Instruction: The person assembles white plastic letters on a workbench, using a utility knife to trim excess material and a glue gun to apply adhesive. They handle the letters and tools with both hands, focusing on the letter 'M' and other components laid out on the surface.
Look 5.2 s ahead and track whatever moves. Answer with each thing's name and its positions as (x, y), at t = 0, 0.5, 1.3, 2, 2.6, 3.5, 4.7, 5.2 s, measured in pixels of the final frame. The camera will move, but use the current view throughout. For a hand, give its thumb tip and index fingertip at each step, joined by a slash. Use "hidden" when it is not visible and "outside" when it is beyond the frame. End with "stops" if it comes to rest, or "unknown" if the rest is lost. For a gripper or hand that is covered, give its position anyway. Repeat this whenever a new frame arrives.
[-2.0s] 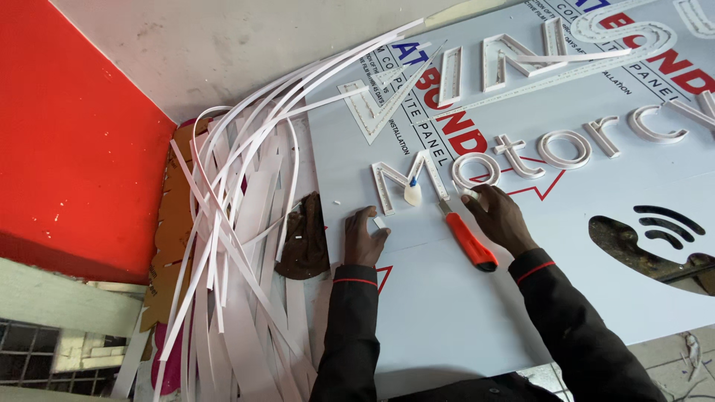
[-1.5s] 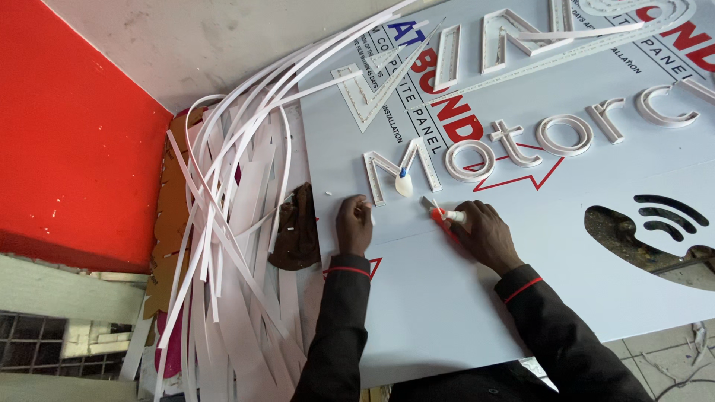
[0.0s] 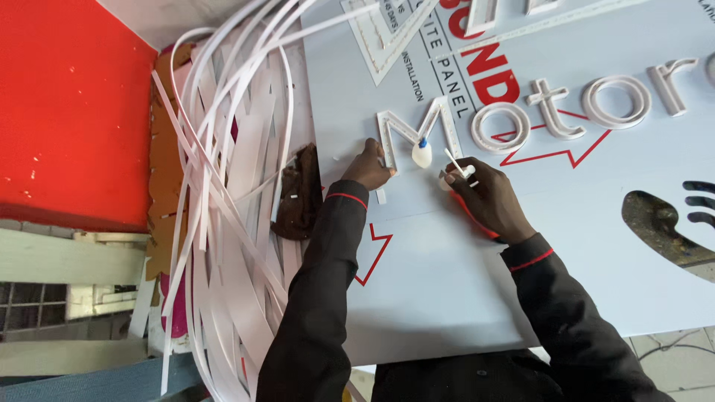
orange utility knife: (475, 218) (475, 218) (475, 218) (475, 218) (475, 218) (553, 96) (583, 61) (583, 61)
white spray bottle with long nozzle: (463, 174) (507, 164) (503, 171) (541, 164) (552, 164) (576, 106) (501, 149) (455, 186)
small white plastic offcut: (381, 197) (381, 197) (381, 197) (381, 197) (389, 200) hidden (457, 80) (457, 80)
left hand: (390, 168)/(381, 155) (389, 167)/(379, 162) (359, 175)/(358, 170) (357, 173)/(346, 155) (384, 208)/(385, 199) (449, 193)/(432, 180) (451, 168)/(454, 165) (301, 146)/(296, 132)
right hand: (446, 175)/(446, 166) (493, 170)/(500, 162) (486, 180)/(505, 183) (523, 165)/(523, 167) (539, 176)/(547, 160) (558, 121)/(568, 107) (463, 156)/(464, 157) (425, 192)/(429, 193)

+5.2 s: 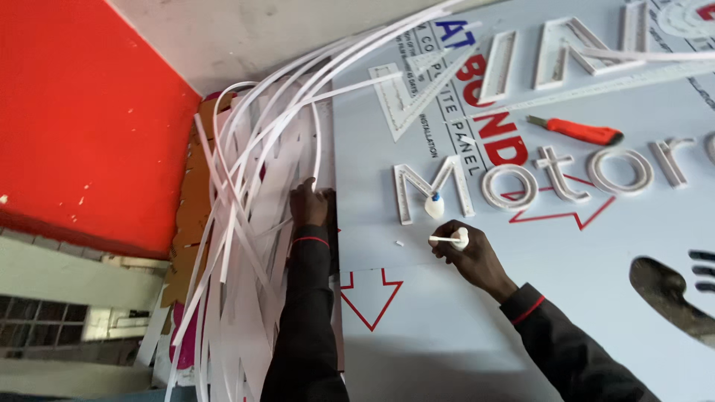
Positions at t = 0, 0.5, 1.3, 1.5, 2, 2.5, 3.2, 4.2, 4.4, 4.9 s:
white spray bottle with long nozzle: (459, 238) (540, 271) outside outside (673, 289) (569, 274) (609, 217) (628, 174) stops
long white plastic strip: hidden (348, 153) (456, 232) (431, 242) (421, 311) (363, 341) (380, 325) (375, 294) (371, 286) (360, 292)
left hand: (317, 192)/(313, 179) (381, 188)/(381, 183) (443, 238)/(431, 222) (385, 222)/(384, 207) (348, 248)/(304, 244) (515, 302)/(494, 275) (477, 244)/(473, 233) (496, 211)/(494, 202) (492, 209)/(490, 202) (467, 199)/(462, 192)
right hand: (431, 242)/(435, 243) (465, 249)/(453, 237) (581, 317)/(573, 310) (644, 331)/(649, 334) (610, 257)/(603, 256) (514, 245)/(511, 243) (548, 225)/(544, 212) (493, 166)/(490, 166) (490, 168)/(487, 168) (466, 175)/(458, 171)

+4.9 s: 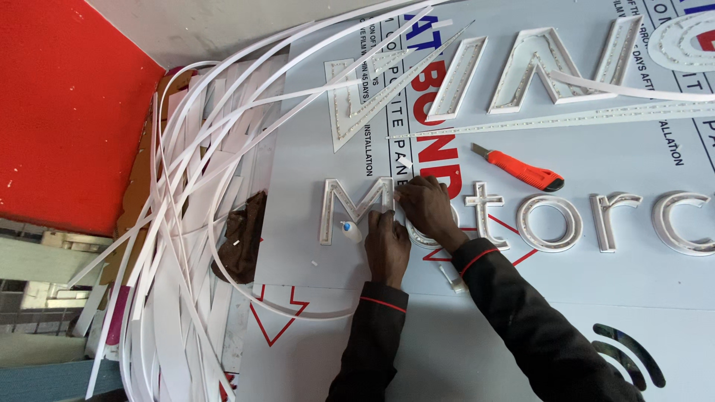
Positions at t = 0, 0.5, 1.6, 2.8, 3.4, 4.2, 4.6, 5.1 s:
glue bottle with blue tip: (351, 231) (351, 231) (351, 231) (351, 231) (354, 228) (428, 167) (424, 179) (418, 180)
long white plastic strip: (263, 304) (260, 305) (259, 303) (258, 299) (252, 299) (245, 300) stops
left hand: (394, 224)/(393, 215) (393, 208)/(394, 200) (394, 205)/(396, 202) (392, 199)/(395, 208) (393, 199)/(392, 201) stops
right hand: (401, 197)/(396, 191) (393, 200)/(395, 196) (396, 200)/(395, 196) (398, 200)/(398, 200) (356, 242)/(343, 215) (425, 174)/(438, 135) (414, 183)/(421, 169) (409, 183)/(413, 172)

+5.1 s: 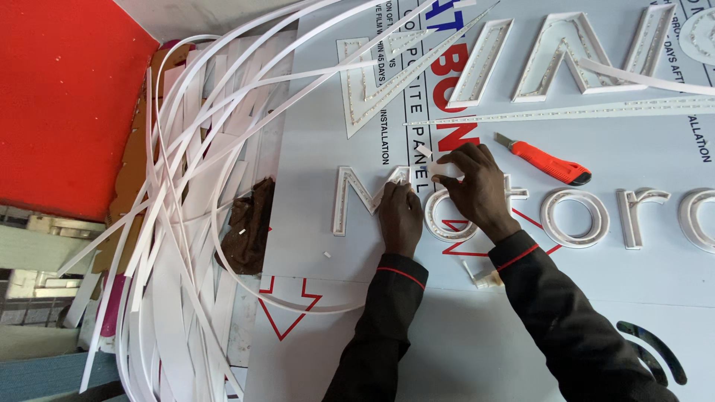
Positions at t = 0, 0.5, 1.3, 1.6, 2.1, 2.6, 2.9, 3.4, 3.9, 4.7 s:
white spray bottle with long nozzle: (488, 279) (488, 279) (488, 279) (488, 279) (488, 279) (488, 279) (488, 279) (488, 279) (488, 279) (475, 199)
glue bottle with blue tip: (445, 171) (444, 171) (395, 149) (383, 163) (378, 167) (382, 168) (426, 122) (449, 147) (444, 152) (444, 152)
right hand: (435, 174)/(440, 162) (433, 174)/(439, 161) (386, 159)/(380, 137) (378, 172)/(371, 157) (378, 175)/(369, 165) (381, 178)/(370, 166) (418, 125)/(424, 107) (436, 155)/(448, 139) (461, 176)/(466, 139) (485, 202)/(471, 206)

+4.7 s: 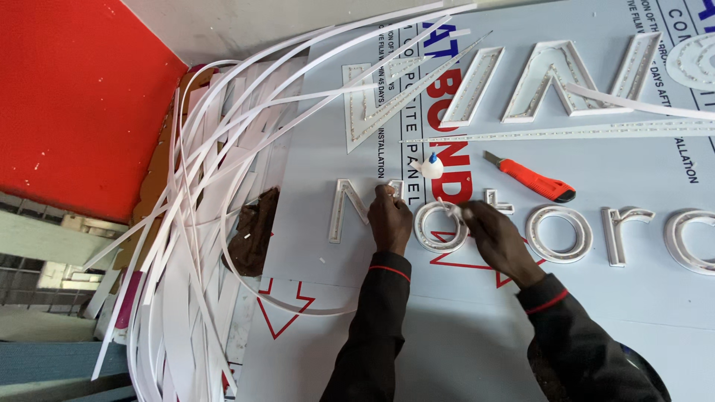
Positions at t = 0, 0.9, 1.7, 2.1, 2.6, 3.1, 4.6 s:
white spray bottle with long nozzle: (456, 211) (447, 189) (490, 206) stops
left hand: (397, 202)/(393, 191) (399, 202)/(389, 191) (399, 206)/(394, 194) (399, 217)/(395, 203) (400, 219)/(400, 214) (399, 219)/(400, 213) (399, 211)/(399, 212)
right hand: (462, 213)/(451, 217) (434, 190)/(450, 202) (414, 203)/(400, 196) (416, 202)/(401, 195) (414, 202)/(400, 195) (414, 202)/(400, 196) (435, 202)/(425, 194)

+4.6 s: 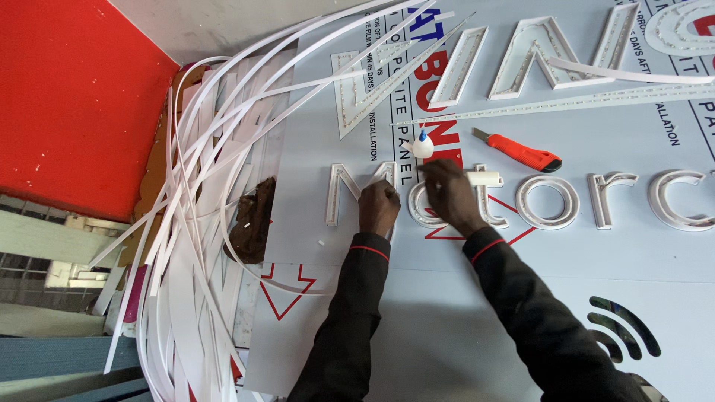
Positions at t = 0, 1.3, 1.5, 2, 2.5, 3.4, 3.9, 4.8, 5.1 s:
orange utility knife: (520, 152) (421, 215) (420, 214) (417, 212) (409, 209) (418, 234) (435, 215) stops
long white plastic strip: (251, 272) (245, 267) (245, 266) (245, 266) (244, 265) (245, 259) stops
left hand: (393, 192)/(394, 193) (395, 199)/(395, 196) (395, 199)/(395, 196) (394, 199)/(394, 196) (395, 198)/(394, 197) (394, 199)/(393, 197) (394, 196)/(393, 194) (388, 217)/(388, 217) (389, 221)/(389, 221)
right hand: (427, 178)/(416, 171) (433, 230)/(425, 218) (436, 230)/(424, 217) (437, 230)/(425, 216) (433, 228)/(423, 216) (435, 264)/(434, 244) (403, 238)/(397, 214) (410, 238)/(404, 214) (414, 234)/(407, 210)

